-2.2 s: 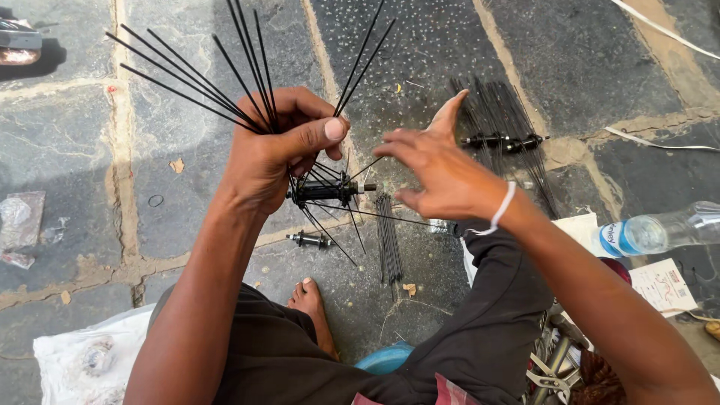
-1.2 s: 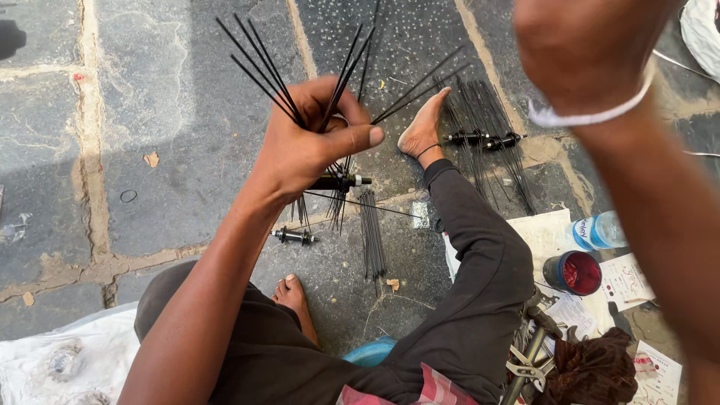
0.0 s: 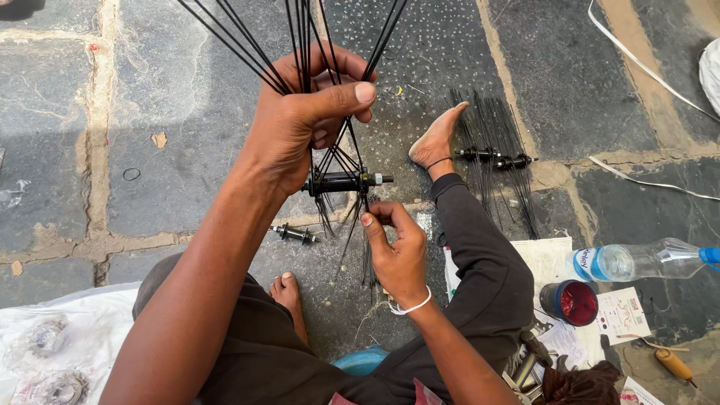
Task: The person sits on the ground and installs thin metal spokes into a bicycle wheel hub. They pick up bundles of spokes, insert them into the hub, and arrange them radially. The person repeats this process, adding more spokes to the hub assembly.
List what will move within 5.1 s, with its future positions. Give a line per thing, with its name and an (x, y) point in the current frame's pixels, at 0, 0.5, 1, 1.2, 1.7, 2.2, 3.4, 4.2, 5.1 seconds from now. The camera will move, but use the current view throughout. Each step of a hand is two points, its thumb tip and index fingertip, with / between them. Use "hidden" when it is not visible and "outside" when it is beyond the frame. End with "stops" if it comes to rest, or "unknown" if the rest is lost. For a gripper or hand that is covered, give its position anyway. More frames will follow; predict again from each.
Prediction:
black wheel hub laced with spokes: (340, 181) (339, 184) (367, 208) (355, 206) (357, 195) (367, 199) (363, 205) (356, 231) (649, 116)
left hand: (368, 93)/(361, 74) (392, 114)/(399, 83) (420, 155)/(421, 133) (403, 148)/(402, 100) (333, 76)/(336, 107) (304, 46)/(325, 107) (373, 97)/(361, 139) (276, 59)/(289, 127) (364, 61)/(359, 75)
right hand: (363, 218)/(370, 212) (509, 132)/(462, 108) (451, 148)/(451, 152) (383, 207)/(377, 252) (354, 233)/(338, 257) (374, 216)/(377, 216) (367, 252)/(378, 236) (391, 268)/(328, 286) outside

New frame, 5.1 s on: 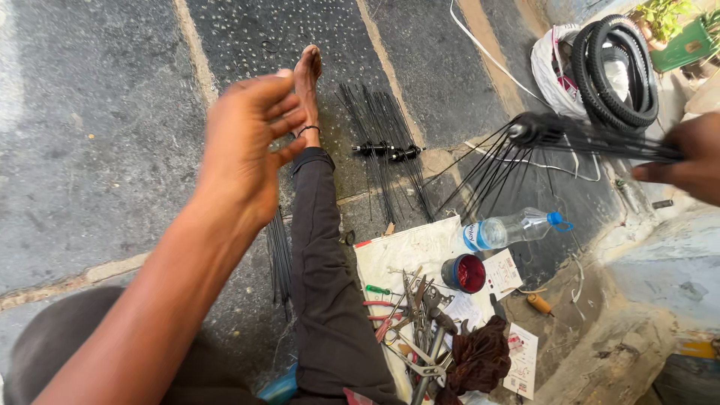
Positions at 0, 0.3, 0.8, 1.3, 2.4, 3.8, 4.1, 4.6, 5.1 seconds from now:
black wheel hub laced with spokes: (538, 132) (427, 105) (344, 119) (343, 161) (346, 146) stops
black wheel hub with axle: (197, 267) (197, 267) (197, 267) (197, 267) (225, 233) (207, 194) (194, 173) (207, 147) (247, 174)
bundle of black spokes: hidden hidden hidden hidden hidden hidden (299, 242) (316, 231) (422, 164)
left hand: (287, 78)/(281, 92) (145, 95)/(150, 100) (103, 189)/(111, 179) (134, 141)/(148, 141) (163, 145)/(125, 157) (160, 135)/(199, 144) (195, 125)/(212, 120) (232, 129)/(229, 116) (272, 152)/(271, 137)
right hand: (610, 176)/(642, 173) (473, 135)/(494, 129) (356, 162)/(366, 158) (353, 207)/(367, 202) (217, 254)/(220, 236) (292, 245)/(309, 238) (298, 243)/(306, 238) (312, 221)/(318, 227) (386, 162)/(383, 164)

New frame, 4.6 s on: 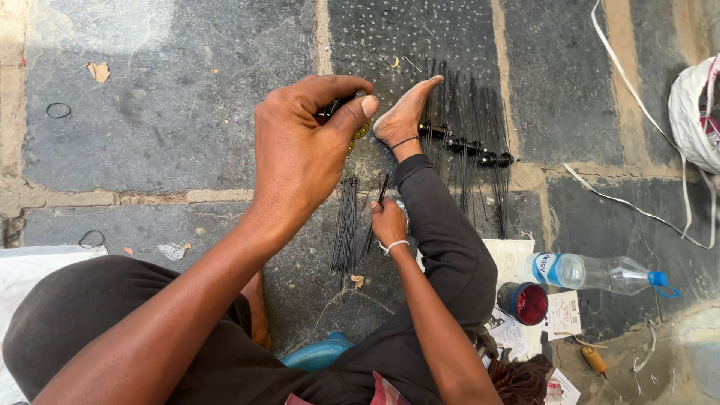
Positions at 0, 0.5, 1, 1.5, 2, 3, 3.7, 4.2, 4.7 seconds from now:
black wheel hub with axle: (350, 118) (382, 165) (394, 173) (400, 183) stops
bundle of black spokes: (377, 211) (537, 184) (607, 163) (499, 140) (628, 130) (636, 112) (634, 106) (632, 115) (558, 122)
left hand: (369, 102)/(367, 86) (399, 135)/(401, 119) (423, 153)/(423, 134) (435, 170)/(438, 147) (433, 167)/(436, 146) (434, 168)/(431, 148) (432, 159)/(435, 142) (429, 157)/(437, 141) (429, 156)/(437, 146)
right hand: (376, 201)/(379, 208) (496, 170)/(491, 172) (564, 145)/(591, 146) (485, 162)/(481, 155) (572, 106)/(605, 106) (563, 88)/(598, 95) (603, 85)/(635, 80) (640, 89)/(656, 75) (558, 96)/(557, 79)

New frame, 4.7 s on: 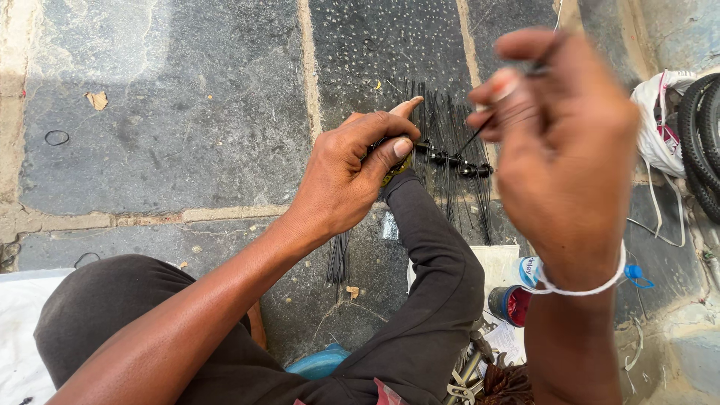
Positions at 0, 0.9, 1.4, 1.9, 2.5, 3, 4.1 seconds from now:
black wheel hub with axle: (386, 158) (390, 165) (382, 136) (355, 104) (358, 141) (374, 152) (381, 165)
bundle of black spokes: (506, 101) (496, 81) hidden hidden hidden hidden hidden
bundle of black spokes: hidden hidden hidden hidden (522, 106) (585, 80) (600, 56)
left hand: (409, 145)/(416, 138) (408, 160)/(414, 150) (403, 127)/(402, 125) (386, 101)/(378, 87) (386, 124)/(388, 114) (405, 141)/(408, 129) (411, 156)/(417, 147)
right hand: (504, 81)/(502, 68) (497, 53)/(503, 61) (449, 131)/(447, 128) (342, 218)/(349, 219) (486, 101)/(489, 103) (580, 64)/(596, 56) (575, 41)/(590, 32)

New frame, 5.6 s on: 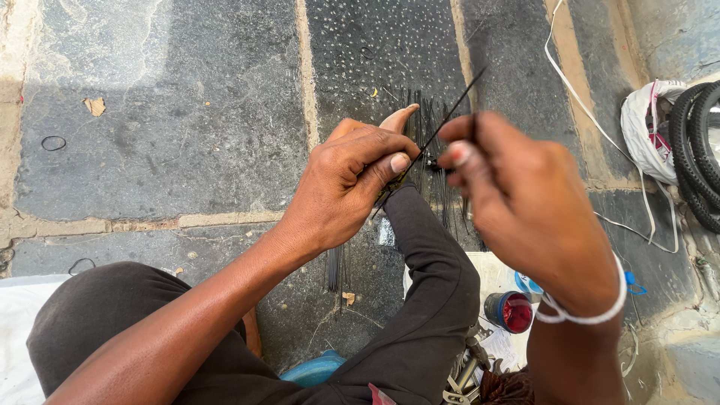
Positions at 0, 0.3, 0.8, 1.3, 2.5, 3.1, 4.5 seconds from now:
black wheel hub with axle: (386, 174) (385, 173) (387, 174) (393, 181) (386, 175) (387, 157) (379, 146)
bundle of black spokes: (472, 118) (556, 188) (538, 214) (451, 163) (551, 176) hidden hidden
left hand: (408, 163)/(413, 155) (408, 158)/(414, 152) (406, 163)/(415, 155) (407, 166)/(414, 161) (405, 163)/(411, 159) (393, 134)/(400, 137) (410, 132)/(407, 123)
right hand: (467, 141)/(457, 132) (523, 164)/(556, 162) (477, 195)/(504, 198) (436, 197)/(441, 189) (484, 161)/(498, 159) (390, 182)/(390, 181) (379, 224)/(381, 227)

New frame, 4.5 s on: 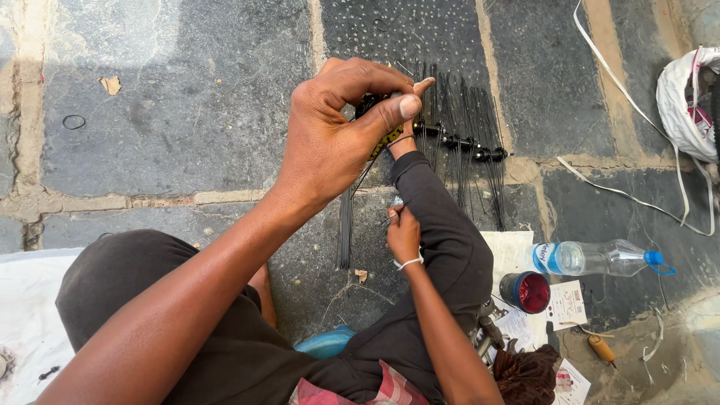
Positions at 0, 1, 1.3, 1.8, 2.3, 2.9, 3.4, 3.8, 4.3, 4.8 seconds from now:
black wheel hub with axle: (380, 121) (376, 139) stops
bundle of black spokes: (395, 214) (496, 149) (549, 137) (543, 140) (550, 132) (526, 148) (545, 144) (480, 115) (545, 126) (457, 149)
left hand: (413, 105)/(411, 96) (413, 123)/(414, 108) (415, 122)/(420, 113) (415, 124)/(421, 116) (413, 125)/(420, 119) (408, 114)/(419, 104) (407, 115)/(418, 109) (405, 114)/(418, 106) (405, 115)/(418, 107) (407, 109)/(418, 106)
right hand: (389, 206)/(391, 209) (462, 144)/(466, 124) (540, 103)/(563, 111) (534, 105)/(555, 108) (519, 110)/(545, 105) (487, 139)/(506, 124) (520, 109)/(556, 120) (454, 132)/(462, 114) (507, 103)/(516, 100) (462, 126)/(470, 111)

